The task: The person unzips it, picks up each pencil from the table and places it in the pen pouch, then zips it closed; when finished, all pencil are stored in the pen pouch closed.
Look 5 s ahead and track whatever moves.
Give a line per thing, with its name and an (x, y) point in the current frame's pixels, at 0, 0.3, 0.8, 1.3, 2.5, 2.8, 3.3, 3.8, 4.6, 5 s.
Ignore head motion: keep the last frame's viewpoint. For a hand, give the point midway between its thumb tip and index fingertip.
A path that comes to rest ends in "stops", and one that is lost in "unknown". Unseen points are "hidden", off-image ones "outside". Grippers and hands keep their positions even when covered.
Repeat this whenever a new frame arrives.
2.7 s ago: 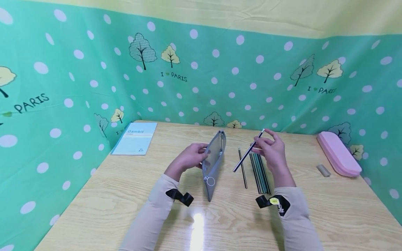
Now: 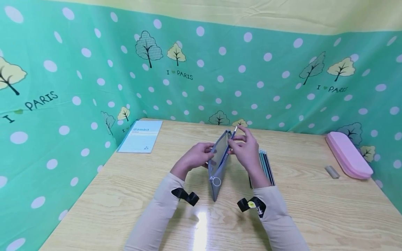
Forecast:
black and silver striped pencil: hidden hidden hidden hidden (269, 174) (268, 174) (270, 174) (267, 166) (254, 159) (250, 154)
right hand: (231, 133) (229, 134) (232, 135) (253, 151) (267, 163) (266, 164) (267, 164) (268, 149) (259, 142) (255, 136)

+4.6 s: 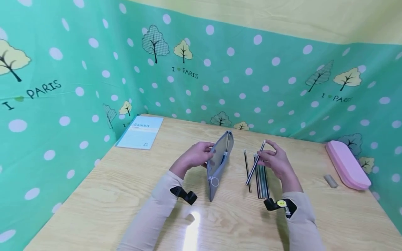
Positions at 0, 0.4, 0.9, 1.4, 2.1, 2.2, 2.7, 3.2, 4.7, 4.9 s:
black and silver striped pencil: (256, 162) (252, 158) (245, 155) (232, 149) (230, 146) (229, 147) (227, 148) (225, 153) stops
right hand: (262, 146) (259, 140) (252, 136) (239, 131) (241, 129) (239, 129) (235, 130) (232, 133) (230, 136) (230, 136)

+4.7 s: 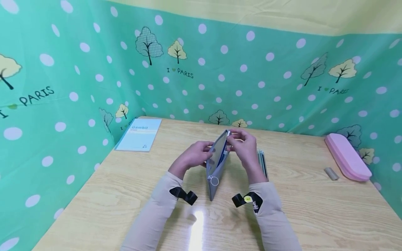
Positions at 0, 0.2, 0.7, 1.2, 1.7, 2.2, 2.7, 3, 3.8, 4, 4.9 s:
dark teal pencil: hidden hidden hidden hidden (265, 174) (265, 174) (265, 174) (265, 174) (265, 176) (266, 177) (268, 164)
right hand: (227, 134) (227, 134) (226, 136) (234, 133) (268, 147) (266, 159) (264, 160) (264, 164) (263, 167) (263, 168) (272, 147)

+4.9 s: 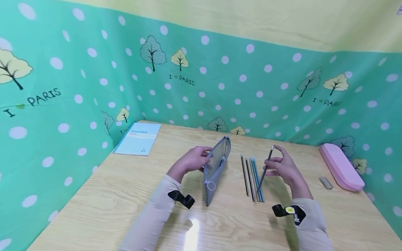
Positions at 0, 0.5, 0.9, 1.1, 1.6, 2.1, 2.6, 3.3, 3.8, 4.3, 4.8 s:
dark teal pencil: (265, 169) (264, 165) (263, 165) (263, 165) (258, 165) (252, 161) (237, 155) (226, 155) stops
right hand: (270, 154) (271, 149) (271, 146) (270, 146) (265, 144) (260, 142) (246, 136) (234, 137) (231, 138) (229, 141) (228, 143)

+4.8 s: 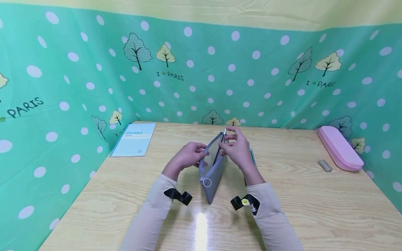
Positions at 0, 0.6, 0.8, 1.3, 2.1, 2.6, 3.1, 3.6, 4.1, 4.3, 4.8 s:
light blue pencil: (257, 170) (257, 170) (257, 170) (257, 170) (257, 170) (255, 171) (256, 171) (257, 172) (251, 160) (254, 156) (256, 156)
right hand: (220, 136) (221, 136) (221, 136) (234, 134) (254, 158) (252, 161) (253, 162) (254, 159) (257, 141) (260, 138) (263, 136)

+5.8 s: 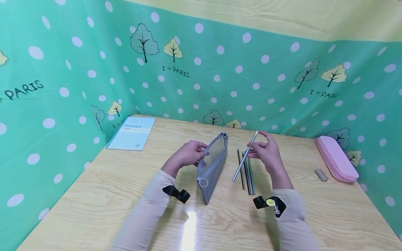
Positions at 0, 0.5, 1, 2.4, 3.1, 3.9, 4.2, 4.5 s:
light blue pencil: (245, 156) (232, 144) (228, 147) (216, 151) (217, 154) hidden hidden hidden
right hand: (255, 136) (246, 129) (241, 128) (217, 137) (221, 138) (258, 156) (250, 164) (249, 165)

